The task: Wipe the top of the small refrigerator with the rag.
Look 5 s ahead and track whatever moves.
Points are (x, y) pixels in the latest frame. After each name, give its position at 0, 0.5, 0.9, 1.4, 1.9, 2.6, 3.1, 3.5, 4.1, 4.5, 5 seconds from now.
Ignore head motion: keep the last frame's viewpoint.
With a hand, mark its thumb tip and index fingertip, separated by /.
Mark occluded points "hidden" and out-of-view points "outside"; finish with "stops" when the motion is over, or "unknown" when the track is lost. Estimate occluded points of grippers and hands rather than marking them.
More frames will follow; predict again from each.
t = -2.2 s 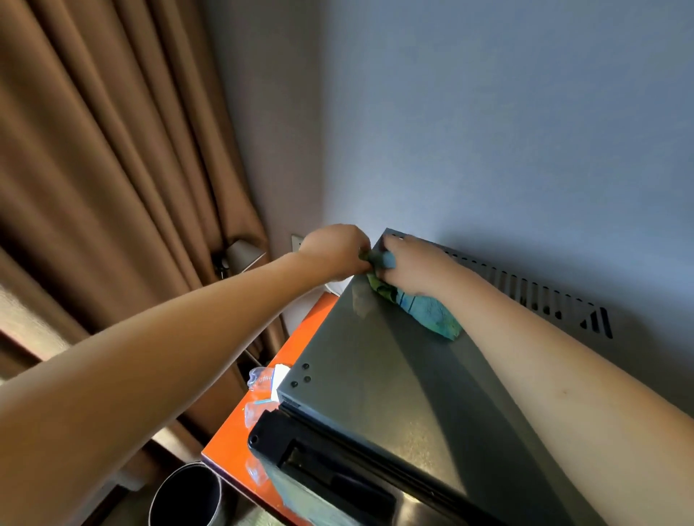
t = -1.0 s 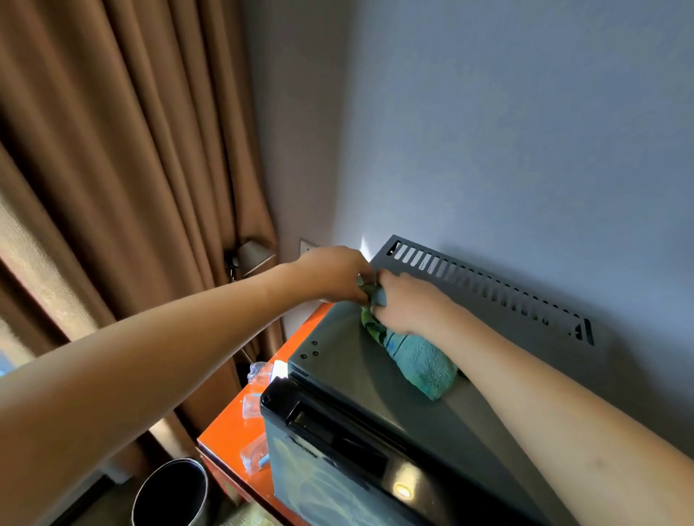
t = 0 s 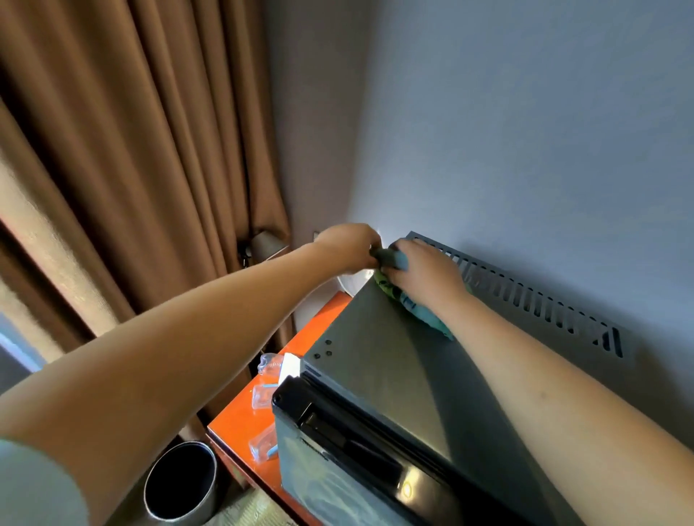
blue-green cleaning rag: (395, 284) (375, 305) (350, 364) (345, 358) (370, 275) (388, 236) (444, 257) (524, 292) (603, 339) (603, 386) outside
left hand: (379, 262)/(375, 254) (358, 292)/(352, 281) (331, 348)/(325, 331) (331, 339)/(332, 324) (344, 265)/(338, 261) (367, 235)/(362, 233) (425, 248)/(417, 245) (505, 281)/(499, 277) (585, 321)/(575, 309) (584, 365)/(573, 350) (570, 495)/(556, 464)
right hand: (383, 269)/(393, 257) (366, 298)/(380, 284) (339, 359)/(355, 330) (337, 350)/(352, 324) (353, 275)/(370, 258) (378, 238)/(405, 232) (434, 254)/(458, 254) (515, 289)/(537, 290) (594, 335)/(628, 339) (591, 381)/(629, 381) outside

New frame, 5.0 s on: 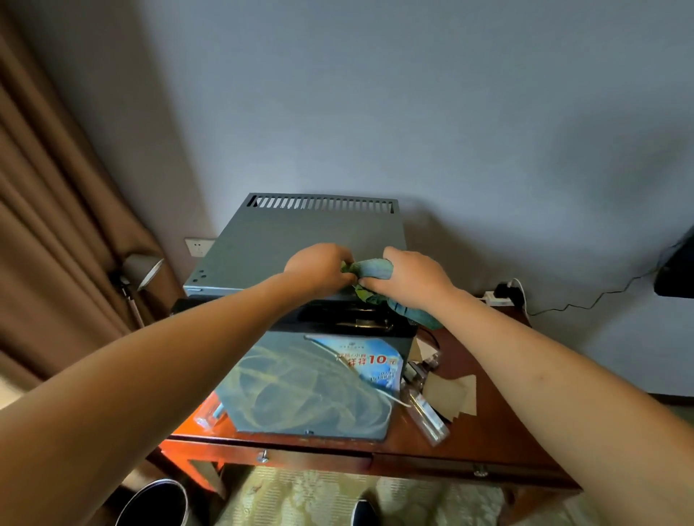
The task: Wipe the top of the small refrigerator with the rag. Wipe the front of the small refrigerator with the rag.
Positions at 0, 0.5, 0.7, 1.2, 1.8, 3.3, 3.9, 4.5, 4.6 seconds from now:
blue-green cleaning rag: (374, 280) (322, 335) (262, 337) (236, 394) (306, 371) (250, 369) (252, 376) (252, 368) (251, 362)
left hand: (355, 273)/(350, 266) (286, 320)/(277, 301) (262, 343)/(245, 344) (250, 372)/(247, 374) (289, 357)/(272, 372) (223, 355)/(218, 372) (232, 363)/(208, 366) (227, 356)/(205, 351) (223, 348)/(202, 343)
right hand: (360, 281)/(388, 271) (312, 333)/(326, 313) (267, 342)/(271, 313) (287, 395)/(249, 383) (263, 286)/(261, 296) (209, 294)/(198, 310) stops

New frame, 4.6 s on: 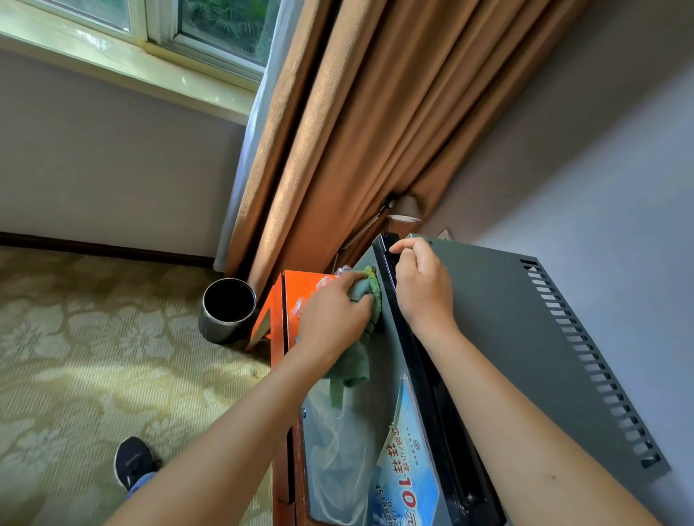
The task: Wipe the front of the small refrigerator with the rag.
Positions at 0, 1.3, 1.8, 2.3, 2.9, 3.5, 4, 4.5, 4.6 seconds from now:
blue-green cleaning rag: (360, 323) (366, 279) (364, 351) (375, 398) (369, 423) (360, 417) (359, 436) (361, 486) (357, 492)
left hand: (366, 290)/(365, 270) (368, 250)/(367, 233) (377, 317)/(373, 298) (387, 364)/(385, 341) (384, 405)/(379, 375) (369, 406)/(348, 375) (372, 425)/(353, 409) (383, 473)/(367, 451) (375, 479)/(359, 467)
right hand: (412, 255)/(392, 252) (414, 252)/(398, 250) (413, 254)/(396, 252) (407, 286)/(392, 277) (409, 327)/(390, 313) (403, 343)/(389, 320) stops

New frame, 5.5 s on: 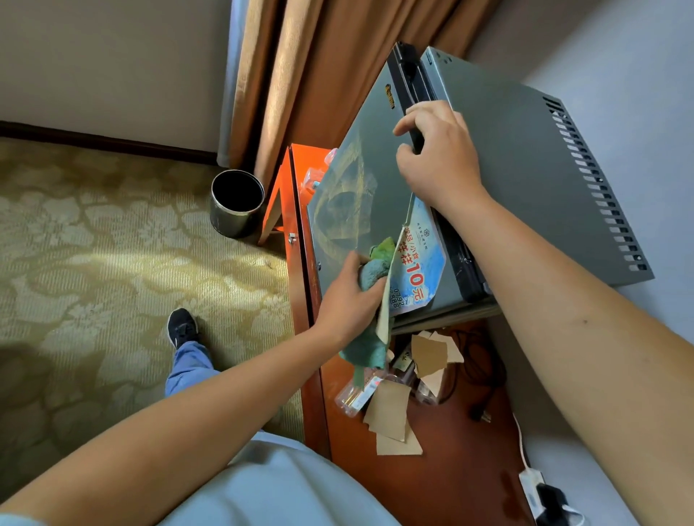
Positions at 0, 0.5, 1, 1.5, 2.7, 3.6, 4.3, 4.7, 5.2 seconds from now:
blue-green cleaning rag: (372, 298) (370, 274) (364, 243) (368, 217) (343, 207) (331, 193) (343, 140) (346, 136) (337, 149)
left hand: (387, 276)/(374, 274) (381, 252)/(367, 250) (374, 226)/(365, 220) (383, 186)/(368, 172) (358, 185)/(348, 186) (352, 171)/(342, 173) (356, 112)/(349, 113) (361, 106)/(356, 108) (354, 119)/(349, 125)
right hand: (411, 146)/(398, 134) (407, 148)/(394, 139) (404, 150)/(392, 141) (405, 148)/(393, 138) (408, 149)/(402, 124) (397, 91)/(380, 66) (395, 86)/(380, 85) stops

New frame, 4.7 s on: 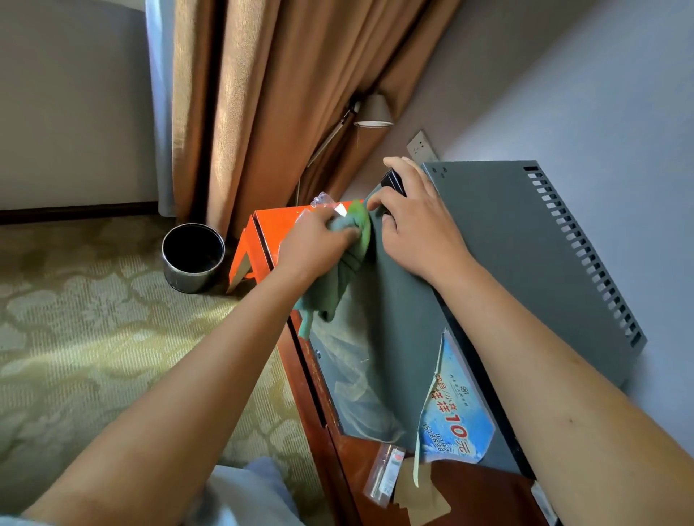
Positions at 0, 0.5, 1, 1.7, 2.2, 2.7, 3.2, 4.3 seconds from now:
blue-green cleaning rag: (343, 260) (333, 270) (321, 299) (320, 267) (325, 281) (323, 307) (327, 316) (344, 336)
left hand: (356, 228)/(348, 225) (347, 237)/(340, 238) (330, 267)/(324, 267) (321, 236)/(318, 235) (328, 249)/(323, 249) (334, 281)/(325, 279) (335, 284)/(328, 286) (362, 305)/(352, 310)
right hand: (394, 217)/(375, 209) (393, 218)/(376, 208) (393, 218)/(376, 213) (391, 217)/(377, 214) (392, 216)/(377, 214) (392, 218)/(378, 216) (392, 219)/(379, 218) (390, 261)/(372, 225)

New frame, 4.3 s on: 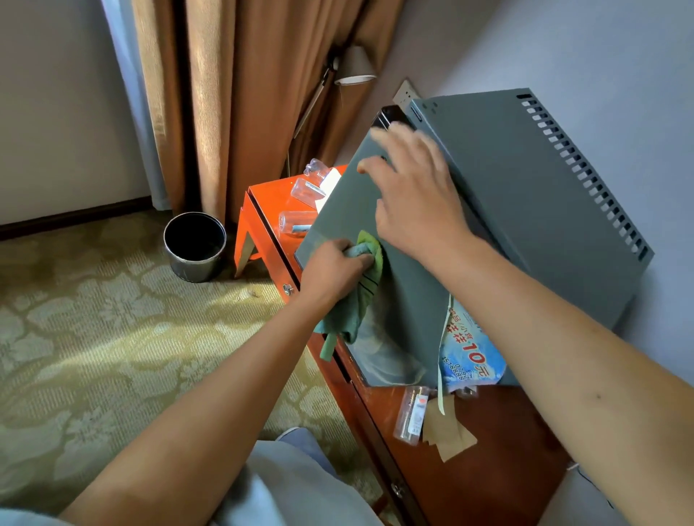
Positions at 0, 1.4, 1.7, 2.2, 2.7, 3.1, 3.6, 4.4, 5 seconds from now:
blue-green cleaning rag: (356, 287) (372, 285) (388, 310) (403, 339) (414, 353) (403, 335) (413, 369) (415, 385) (405, 387)
left hand: (369, 256)/(360, 262) (362, 289)/(368, 309) (362, 287)/(375, 314) (387, 336)/(396, 356) (393, 354)/(403, 363) (392, 341)/(400, 348) (389, 373)/(397, 381) (381, 383)/(386, 391) (374, 388)/(379, 394)
right hand: (390, 203)/(368, 170) (348, 333)/(370, 278) (377, 337)/(371, 301) (393, 370)/(382, 331) (405, 374)/(395, 339) (403, 366)/(395, 337) (401, 392)/(394, 363) (396, 404)/(389, 374) (384, 401)/(380, 381)

